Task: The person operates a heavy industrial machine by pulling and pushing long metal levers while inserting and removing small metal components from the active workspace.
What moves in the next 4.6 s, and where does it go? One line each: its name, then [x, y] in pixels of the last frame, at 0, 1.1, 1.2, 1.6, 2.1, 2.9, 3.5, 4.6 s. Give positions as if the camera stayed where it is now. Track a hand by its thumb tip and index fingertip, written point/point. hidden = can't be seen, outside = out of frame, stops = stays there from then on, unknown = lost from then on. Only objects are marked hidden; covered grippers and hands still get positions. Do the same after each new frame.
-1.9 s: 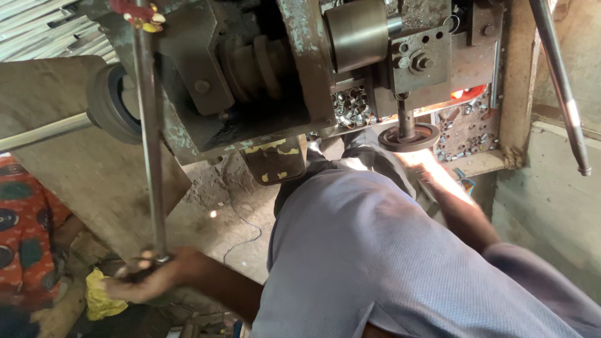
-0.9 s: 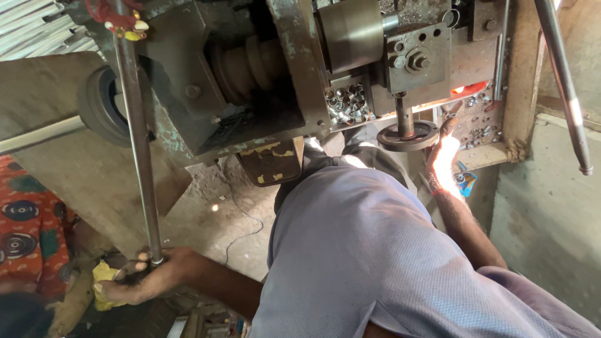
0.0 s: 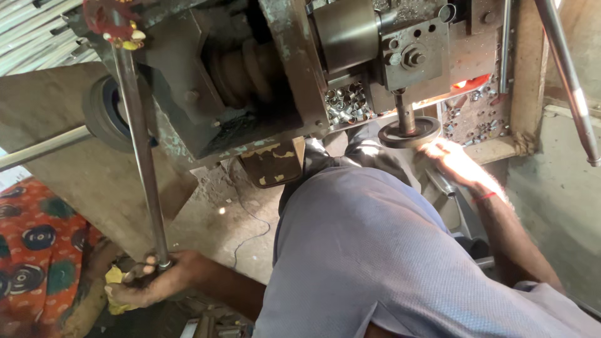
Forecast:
right hand: [410, 141]/[405, 147] [435, 122]/[417, 145] [452, 111]/[428, 136] [458, 104]/[436, 134] [399, 133]/[398, 130] [402, 147]/[392, 143] [460, 110]/[435, 136] [394, 162]/[390, 161]

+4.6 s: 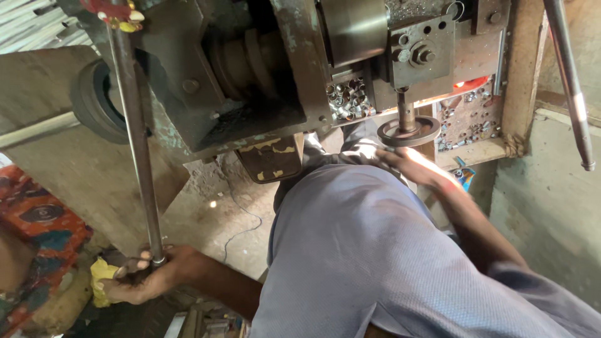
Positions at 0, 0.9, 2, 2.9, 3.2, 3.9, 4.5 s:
left hand: [139, 255]/[107, 280] [135, 250]/[99, 282] [137, 250]/[98, 279] [144, 257]/[113, 281] [148, 254]/[115, 281] [122, 252]/[100, 268] [104, 282]/[121, 272]
right hand: [394, 161]/[390, 160] [403, 138]/[392, 145] [403, 126]/[401, 129] [381, 144]/[380, 141] [375, 139]/[378, 134] [456, 116]/[432, 138] [466, 103]/[442, 132]

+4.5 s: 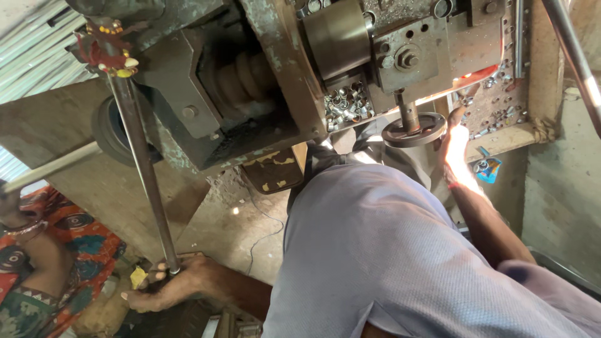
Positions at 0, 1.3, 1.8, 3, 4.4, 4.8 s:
left hand: [127, 295]/[142, 284] [121, 294]/[147, 288] [123, 293]/[144, 285] [136, 292]/[155, 285] [125, 292]/[143, 281] [124, 292]/[143, 286]
right hand: [462, 101]/[442, 131] [421, 133]/[413, 128] [463, 105]/[441, 138] [403, 117]/[392, 106] [436, 118]/[427, 141] [424, 136]/[416, 137]

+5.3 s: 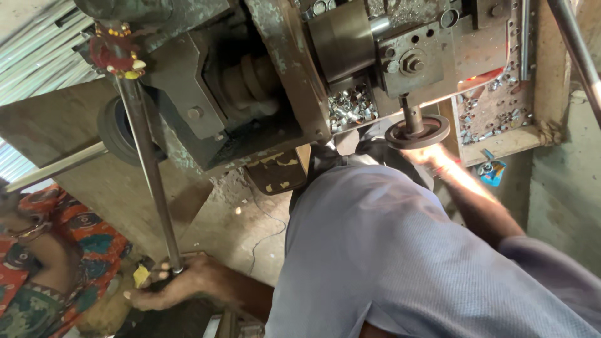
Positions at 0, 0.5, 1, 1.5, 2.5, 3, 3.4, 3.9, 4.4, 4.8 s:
long steel lever: [151, 174] [154, 174] [153, 175] [152, 175] [175, 177] [205, 179] [221, 191] [221, 189] [220, 195] [224, 194]
shiny metal ring: hidden hidden hidden hidden hidden hidden hidden [480, 63] [507, 133] [492, 152]
left hand: [133, 299]/[136, 285] [128, 292]/[147, 281] [127, 292]/[146, 283] [127, 292]/[148, 284] [175, 292]/[186, 281] [257, 277]/[259, 268] [268, 279]/[267, 271] [272, 282]/[273, 274] stops
right hand: [401, 141]/[402, 138] [404, 143]/[404, 150] [469, 106]/[444, 135] [396, 143]/[400, 146] [427, 136]/[422, 136] [462, 11]/outside outside [489, 73]/[481, 69] [508, 149]/[513, 141] [493, 164]/[530, 149]

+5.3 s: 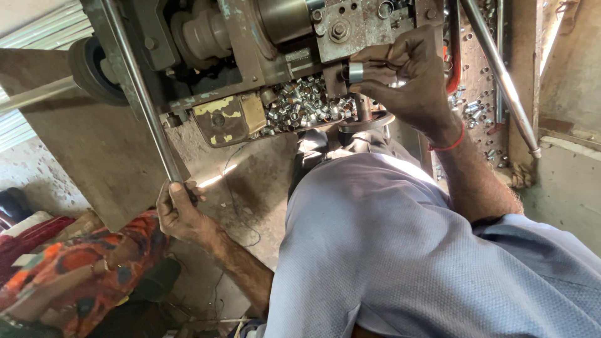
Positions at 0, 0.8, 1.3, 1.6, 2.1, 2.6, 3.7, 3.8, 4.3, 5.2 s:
long steel lever: [140, 84] [139, 80] [135, 78] [138, 85] [142, 104] [144, 113] [145, 114] [140, 108] [134, 91] [135, 101]
shiny metal ring: [356, 72] [388, 39] [403, 20] [401, 29] [368, 64] [349, 71] hidden hidden hidden hidden
left hand: [173, 186]/[174, 179] [173, 185]/[178, 181] [173, 184]/[175, 181] [172, 184]/[173, 181] [168, 184]/[168, 181] [167, 185]/[167, 182] [164, 185]/[162, 180] stops
right hand: [359, 85]/[391, 54] [416, 33]/[384, 37] [429, 17]/[402, 28] [429, 24]/[399, 33] [365, 78]/[375, 51] [345, 76]/[350, 62] [293, 124]/[291, 112] [319, 90]/[315, 83] [374, 20]/outside outside

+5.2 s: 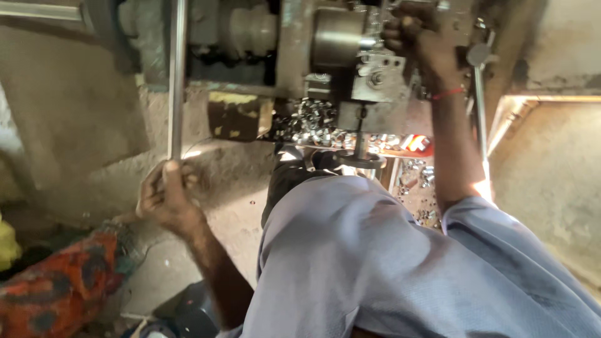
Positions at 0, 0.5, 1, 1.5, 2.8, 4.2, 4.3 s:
long steel lever: [177, 70] [182, 49] [184, 45] [185, 40] [184, 50] [178, 52] [177, 53]
left hand: [171, 164]/[170, 161] [178, 160]/[177, 159] [178, 159]/[178, 158] [183, 156]/[185, 158] [176, 158]/[176, 155] [193, 165]/[187, 146] [191, 164]/[185, 145]
right hand: [405, 18]/[400, 9] [441, 5]/[442, 7] outside [446, 54]/[450, 43] [328, 136]/[326, 125] [298, 60]/[298, 38] [298, 77]/[297, 54]

